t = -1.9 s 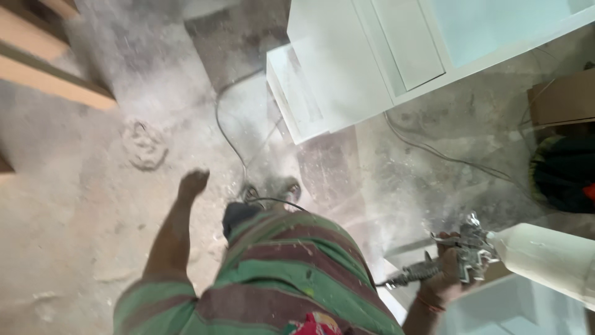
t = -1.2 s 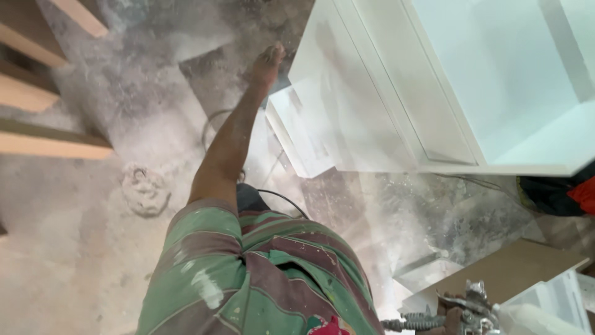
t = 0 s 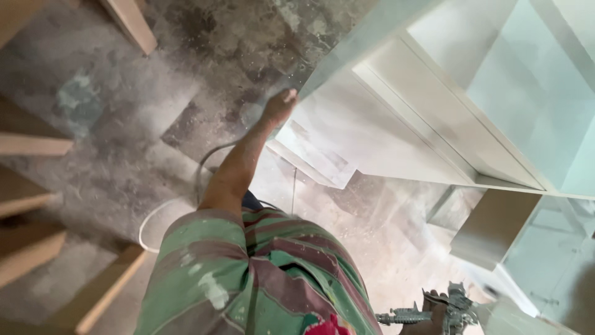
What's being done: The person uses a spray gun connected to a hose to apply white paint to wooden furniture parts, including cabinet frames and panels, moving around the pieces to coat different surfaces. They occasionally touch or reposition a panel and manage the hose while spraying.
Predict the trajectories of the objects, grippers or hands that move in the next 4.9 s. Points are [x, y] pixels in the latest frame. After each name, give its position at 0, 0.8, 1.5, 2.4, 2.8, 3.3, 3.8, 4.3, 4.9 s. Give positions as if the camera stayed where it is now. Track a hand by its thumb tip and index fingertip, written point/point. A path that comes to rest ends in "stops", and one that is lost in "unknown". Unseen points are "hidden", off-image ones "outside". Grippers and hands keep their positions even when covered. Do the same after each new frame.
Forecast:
spray gun with white paint cup: [470, 315] [423, 306] [406, 315] outside outside outside outside outside outside
air hose: [201, 167] [179, 125] [205, 115] [297, 285] [332, 294] [362, 323] outside outside outside
white cabinet door: [372, 135] [391, 146] [379, 149] [344, 156] [333, 167] [332, 181] [337, 203] [351, 222] [354, 220]
left hand: [305, 90]/[303, 83] [310, 84]/[317, 66] [309, 94]/[316, 78] [301, 192]/[300, 176] [307, 237]/[304, 220] [331, 274]/[317, 260] [365, 309]/[348, 298] [404, 327]/[385, 329] [415, 327]/[395, 329]
right hand: [440, 287]/[463, 284] [388, 288]/[417, 293] [360, 300]/[386, 306] outside outside outside outside outside outside

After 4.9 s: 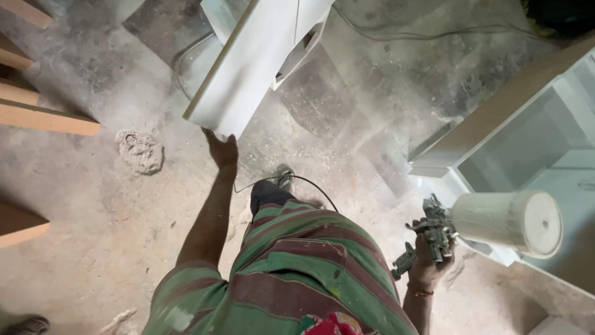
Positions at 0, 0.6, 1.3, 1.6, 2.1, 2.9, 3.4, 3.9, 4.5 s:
spray gun with white paint cup: [463, 220] [496, 138] [464, 90] [463, 83] [413, 64] [409, 83] [388, 79] [370, 81] [387, 97]
air hose: [293, 176] [338, 156] [299, 133] [315, 127] [274, 83] [297, 61] [300, 54] [262, 61] [270, 61]
white cabinet door: [244, 67] [260, 69] [251, 57] [238, 54] [217, 1] outside outside outside outside
left hand: [233, 131]/[199, 119] [245, 144]/[218, 127] [238, 125]/[206, 114] [212, 106]/[178, 88] [157, 37]/[131, 9] outside outside outside outside
right hand: [421, 236]/[438, 221] [448, 162]/[464, 136] [427, 126]/[437, 101] [431, 116]/[438, 94] [377, 84]/[384, 68] [375, 93]/[396, 73] [361, 82]/[369, 70] [338, 84]/[343, 78] [351, 101]/[355, 92]

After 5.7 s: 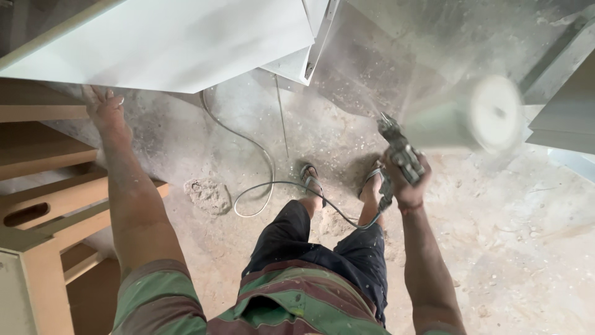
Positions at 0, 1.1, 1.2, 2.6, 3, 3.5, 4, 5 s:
spray gun with white paint cup: [423, 130] [404, 118] [406, 119] [466, 191] [511, 219] outside outside hidden
air hose: [284, 182] [278, 190] [279, 193] [275, 222] [299, 264] [329, 306] outside outside
white cabinet door: [177, 45] [177, 49] [178, 49] [215, 93] [239, 104] [254, 124] [271, 129] [230, 106]
left hand: [123, 98]/[76, 71] [122, 96]/[76, 71] [123, 94]/[77, 65] [179, 184]/[138, 173] [227, 208]/[186, 209] [264, 228]/[216, 235] [288, 251]/[236, 258] [195, 231]/[140, 227]
right hand: [385, 155]/[387, 148] [375, 139]/[385, 122] [377, 141]/[387, 126] [422, 218]/[435, 199] [463, 257]/[473, 234] [554, 309]/[574, 282] outside outside

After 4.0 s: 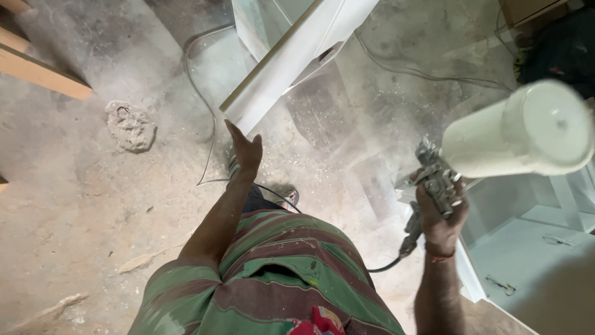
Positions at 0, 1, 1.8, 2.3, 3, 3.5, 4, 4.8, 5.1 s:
spray gun with white paint cup: [460, 154] outside outside [348, 149] [425, 213] [362, 244] [398, 182] [384, 111] [321, 332]
air hose: [265, 188] [184, 117] [194, 139] [246, 233] [253, 229] [241, 324] [210, 244] [206, 211] [168, 252]
white cabinet door: [284, 63] [240, 12] [226, 3] [217, 94] stops
left hand: [261, 131]/[221, 112] [200, 76]/[158, 41] [187, 72]/[148, 33] [158, 123]/[130, 96] [164, 197]/[146, 188] [221, 252]/[247, 229] [187, 254]/[206, 235] [180, 218]/[201, 198] [181, 228]/[202, 206]
right hand: [423, 190]/[433, 169] [326, 64]/[310, 37] [329, 56]/[338, 43] [328, 206]/[332, 188] [399, 278]/[397, 249] [336, 305]/[339, 283] [365, 247]/[377, 250] [355, 162]/[361, 165] outside

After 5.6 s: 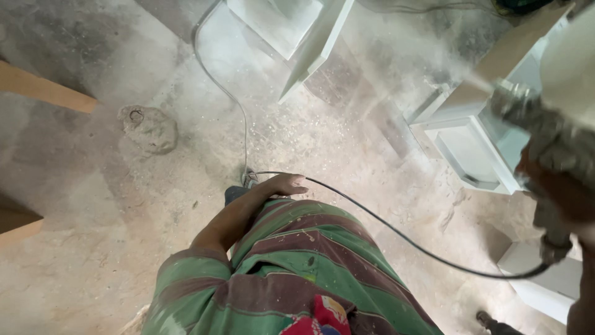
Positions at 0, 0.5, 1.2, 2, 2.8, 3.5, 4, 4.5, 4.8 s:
spray gun with white paint cup: [556, 107] [593, 18] [511, 260] [504, 297] [286, 228] [253, 235] [224, 329] [258, 95] outside
air hose: [330, 189] [331, 149] [408, 310] [300, 274] [135, 197] [107, 189] [79, 169] outside outside
left hand: [316, 191]/[309, 173] [292, 186]/[283, 169] [365, 254]/[374, 234] [251, 245]/[234, 243] [111, 187]/[101, 183] [91, 178]/[80, 170] [82, 165]/[74, 159] outside outside
right hand: [519, 167]/[517, 163] [561, 34]/[559, 29] [472, 288]/[520, 287] [450, 278]/[479, 298] [247, 228]/[256, 226] [212, 232]/[223, 232] [192, 286]/[226, 280] [210, 86]/[249, 83] outside

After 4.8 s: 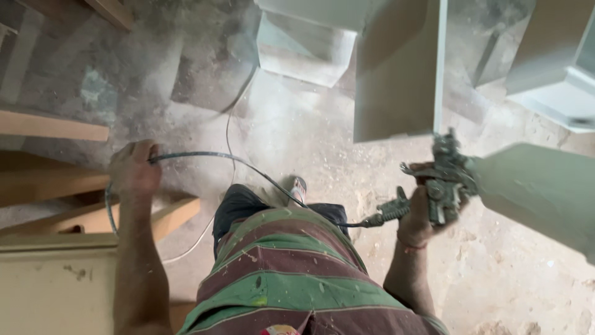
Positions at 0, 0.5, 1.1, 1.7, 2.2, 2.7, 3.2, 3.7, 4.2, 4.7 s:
spray gun with white paint cup: [485, 179] [376, 96] [248, 20] [152, 27] [194, 30] [203, 34] [145, 61] [214, 56] [246, 68] [288, 79]
air hose: [223, 155] [125, 56] outside outside outside [78, 7] outside [95, 23] [138, 31] [169, 30]
left hand: [153, 146]/[152, 146] [72, 78]/[67, 82] outside outside outside/[28, 1] [39, 5]/[30, 12] [48, 6]/[35, 9] [49, 18]/[36, 25] [72, 22]/[64, 31] [87, 28]/[80, 39]
right hand: [419, 188]/[452, 173] [324, 100]/[369, 91] [214, 35]/[216, 22] [125, 24]/[135, 14] [163, 35]/[174, 32] [175, 37]/[192, 36] [128, 47]/[138, 40] [181, 61]/[201, 64] [221, 66]/[228, 65] [267, 71]/[280, 76]

